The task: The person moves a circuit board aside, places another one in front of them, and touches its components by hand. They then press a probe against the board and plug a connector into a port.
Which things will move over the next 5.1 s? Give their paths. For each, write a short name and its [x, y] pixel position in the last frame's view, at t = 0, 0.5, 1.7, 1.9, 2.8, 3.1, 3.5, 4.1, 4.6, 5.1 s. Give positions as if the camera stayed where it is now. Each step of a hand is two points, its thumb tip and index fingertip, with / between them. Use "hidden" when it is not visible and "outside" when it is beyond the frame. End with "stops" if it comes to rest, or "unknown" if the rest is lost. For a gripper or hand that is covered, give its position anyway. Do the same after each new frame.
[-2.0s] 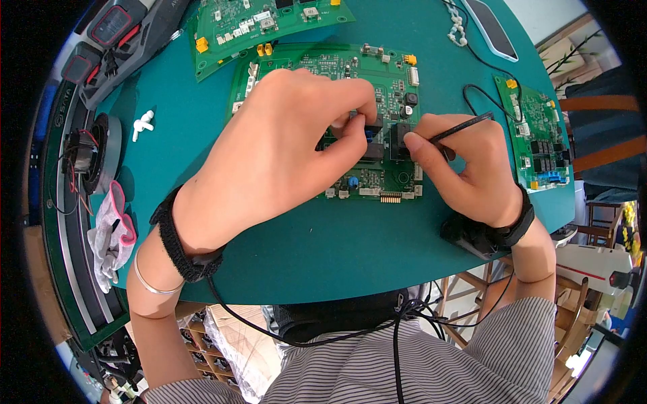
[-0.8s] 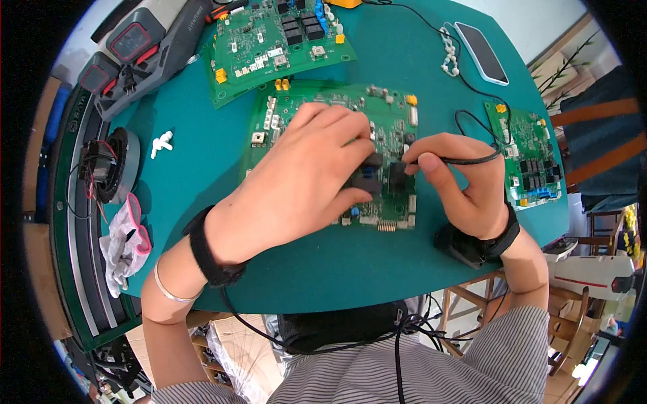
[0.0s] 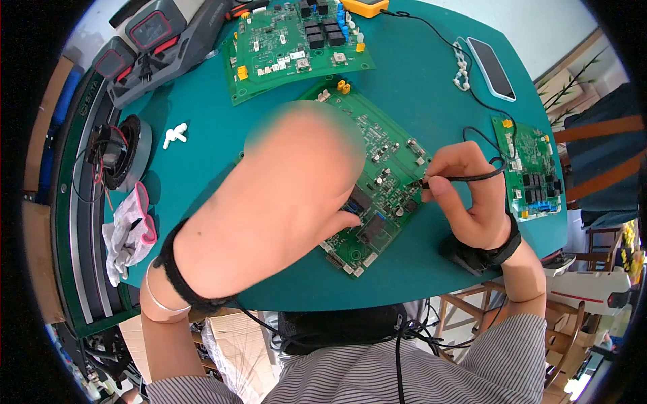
green circuit board: [339, 170] [336, 168] [363, 153] stops
black test probe with cable: [427, 183] [413, 190] [402, 175] [397, 179] [395, 186] [401, 174] stops
left hand: [329, 226]/[335, 186] [339, 229]/[339, 192] [329, 191]/[354, 160] [332, 188]/[357, 156] [333, 192]/[359, 155] [332, 191]/[360, 153] [333, 191]/[359, 154] [336, 191]/[361, 155] [327, 195]/[361, 150] [329, 195]/[360, 152]
right hand: [431, 179]/[429, 178] [409, 198]/[408, 188] [414, 183]/[402, 170] [410, 185]/[398, 172] [407, 189]/[394, 177] [409, 186]/[394, 168] stops

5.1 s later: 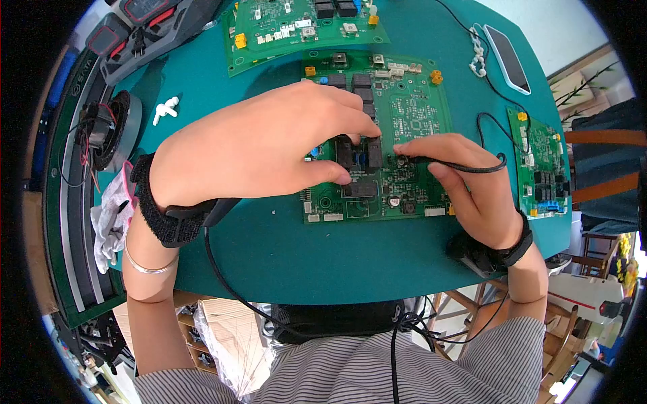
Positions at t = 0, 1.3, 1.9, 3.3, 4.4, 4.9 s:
black test probe with cable: [418, 160] [409, 172] [409, 177] [433, 197] [426, 232] [430, 229]
left hand: [332, 178]/[370, 131] [340, 204]/[368, 137] [324, 186]/[362, 128] [327, 184]/[363, 127] stops
right hand: [425, 168]/[411, 151] [416, 179]/[404, 163] [415, 185]/[403, 168] [412, 204]/[421, 200] [440, 246]/[425, 231] [444, 261]/[423, 244]

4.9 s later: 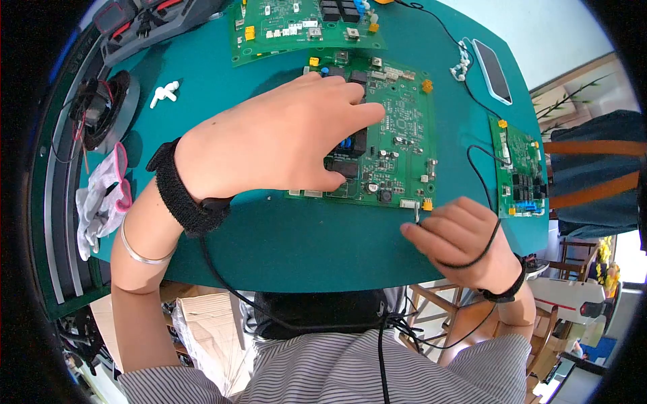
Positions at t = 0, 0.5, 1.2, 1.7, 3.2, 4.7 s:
green circuit board: [361, 128] [363, 128] [367, 129] [368, 130] [373, 141] [352, 133]
black test probe with cable: [418, 219] [438, 233] [438, 216] [421, 228] [440, 225] [453, 179]
left hand: [328, 173]/[368, 120] [326, 170]/[363, 121] [327, 168]/[361, 121] [325, 169]/[365, 118] [358, 187]/[377, 136] [357, 193]/[357, 144]
right hand: [430, 250]/[412, 232] [448, 238]/[429, 232] [455, 217]/[459, 198] [422, 236]/[440, 233] [429, 223]/[441, 225] [442, 179]/[450, 174]

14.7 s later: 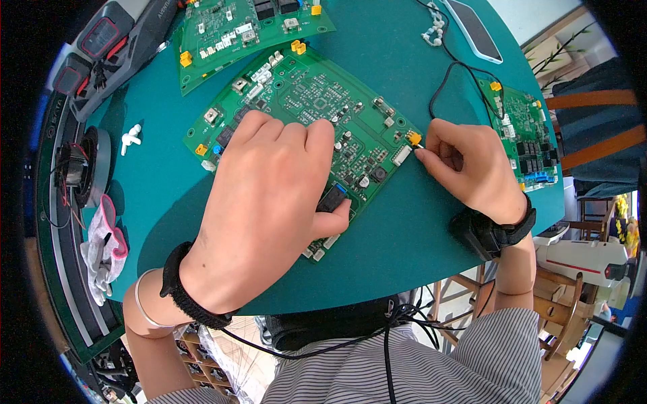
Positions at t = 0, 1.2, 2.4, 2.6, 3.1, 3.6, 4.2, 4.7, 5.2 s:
black test probe with cable: [437, 157] [439, 155] [440, 152] [441, 152] [439, 153] [438, 156] [432, 159] [430, 163] [423, 168]
right hand: [423, 155]/[441, 153] [425, 152]/[441, 151] [425, 151]/[442, 151] [425, 150]/[442, 150] [424, 151]/[440, 151] [421, 155]/[437, 153] [418, 159]/[435, 157] [415, 164]/[433, 160] [411, 174]/[427, 165]

